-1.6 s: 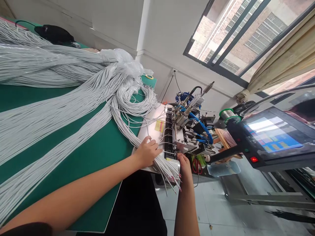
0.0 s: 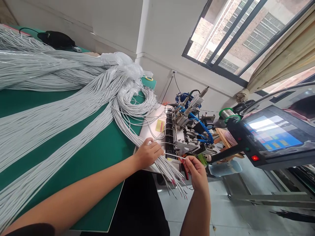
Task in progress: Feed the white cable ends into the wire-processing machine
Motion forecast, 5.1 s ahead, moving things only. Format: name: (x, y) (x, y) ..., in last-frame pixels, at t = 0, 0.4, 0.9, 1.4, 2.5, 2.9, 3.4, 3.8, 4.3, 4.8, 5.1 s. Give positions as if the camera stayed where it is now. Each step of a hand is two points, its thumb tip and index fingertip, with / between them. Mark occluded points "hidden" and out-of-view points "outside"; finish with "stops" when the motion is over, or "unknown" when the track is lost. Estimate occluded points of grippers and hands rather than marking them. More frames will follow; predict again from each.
white cable: (172, 155) (172, 157) (173, 154) (171, 153) (169, 144) (169, 144) (169, 144) hidden hidden hidden hidden
white cable: hidden hidden hidden hidden (173, 166) (175, 157) (174, 157) stops
left hand: (162, 153)/(161, 154) (158, 153)/(161, 156) (158, 153)/(166, 153) (156, 155)/(163, 151) (158, 153)/(166, 152) (158, 153)/(168, 153) (157, 154)/(166, 154) (156, 154)/(166, 154) (156, 155)/(164, 155) stops
right hand: (186, 159)/(184, 161) (186, 157)/(185, 160) (183, 156)/(182, 158) (178, 154)/(180, 159) (181, 173)/(179, 175) (187, 161)/(186, 159) (187, 160)/(186, 158) (187, 160)/(185, 158) stops

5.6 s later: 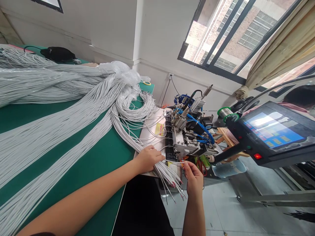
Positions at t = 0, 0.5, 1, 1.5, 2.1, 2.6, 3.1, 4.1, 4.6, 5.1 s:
white cable: (173, 162) (173, 163) (173, 163) (173, 160) (171, 159) (171, 156) (171, 154) (169, 147) (169, 147) hidden
white cable: hidden hidden hidden hidden hidden hidden hidden (175, 172) (175, 160) (173, 156)
right hand: (185, 163)/(184, 162) (187, 163)/(184, 161) (184, 160)/(181, 163) (183, 159)/(182, 162) (184, 157)/(180, 156) (180, 157)/(179, 161) (178, 156)/(179, 161) (184, 177)/(183, 178) (186, 158)/(184, 160) (180, 156)/(179, 160)

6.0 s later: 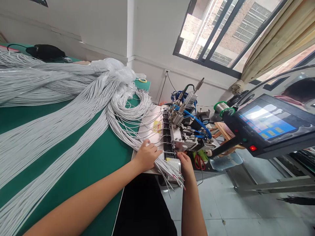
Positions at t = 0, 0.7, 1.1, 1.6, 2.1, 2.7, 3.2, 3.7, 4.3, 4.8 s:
white cable: (169, 153) (166, 144) (166, 144) hidden hidden hidden hidden hidden hidden hidden
white cable: hidden hidden hidden hidden (168, 163) (167, 164) (167, 164) (169, 161) (171, 156) (171, 156)
left hand: (154, 157)/(161, 152) (153, 157)/(160, 149) (156, 154)/(163, 154) (159, 155)/(162, 155) (158, 157)/(161, 157) (159, 158)/(160, 158) (158, 159)/(160, 159) (159, 158)/(163, 156) (159, 155)/(162, 153) (158, 156)/(160, 157)
right hand: (177, 153)/(178, 157) (183, 156)/(183, 163) (185, 157)/(184, 164) (183, 161)/(182, 167) (172, 174)/(169, 169) (172, 173)/(168, 170) (171, 171)/(168, 169) (174, 167)/(172, 163) (183, 157)/(182, 157) (183, 153)/(180, 152)

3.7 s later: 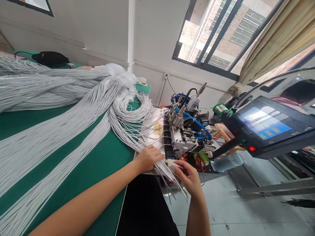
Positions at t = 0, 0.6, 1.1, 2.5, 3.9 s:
white cable: (170, 162) (171, 157) (171, 157) (175, 147) (176, 148)
right hand: (176, 168)/(173, 164) (184, 158)/(183, 158) (184, 154)/(181, 153) (178, 154)/(178, 158) (182, 152)/(181, 157)

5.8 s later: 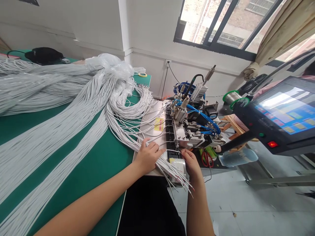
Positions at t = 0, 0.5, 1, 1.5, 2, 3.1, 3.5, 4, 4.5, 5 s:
white cable: hidden hidden hidden hidden (174, 169) (177, 156) (175, 155) (175, 151) stops
left hand: (157, 155)/(165, 150) (157, 155)/(165, 151) (156, 156)/(164, 151) (155, 157)/(162, 147) (160, 157)/(168, 157) (165, 157)/(165, 159) (161, 157)/(163, 159) (163, 157)/(169, 151) stops
right hand: (181, 151)/(183, 155) (182, 152)/(182, 156) (185, 157)/(185, 156) (192, 162)/(190, 162) (182, 175)/(180, 167) (190, 156)/(185, 154) (187, 154)/(182, 153) (183, 153)/(182, 155) (182, 150)/(184, 157) (183, 152)/(183, 158)

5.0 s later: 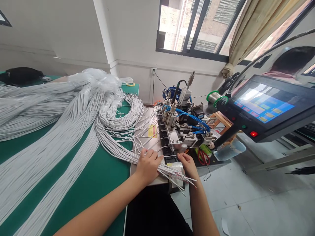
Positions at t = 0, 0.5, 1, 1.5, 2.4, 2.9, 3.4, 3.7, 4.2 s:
white cable: (170, 156) (166, 149) hidden hidden hidden hidden hidden hidden hidden
white cable: hidden hidden (180, 165) (174, 163) (172, 158) (171, 156) stops
left hand: (158, 165)/(163, 157) (154, 163)/(164, 157) (164, 173)/(170, 165) (161, 165)/(163, 167) (158, 166)/(167, 160) (157, 166)/(165, 158) stops
right hand: (178, 155)/(180, 160) (186, 165)/(185, 169) (192, 165)/(188, 161) (185, 160)/(181, 157) (179, 157)/(179, 158) stops

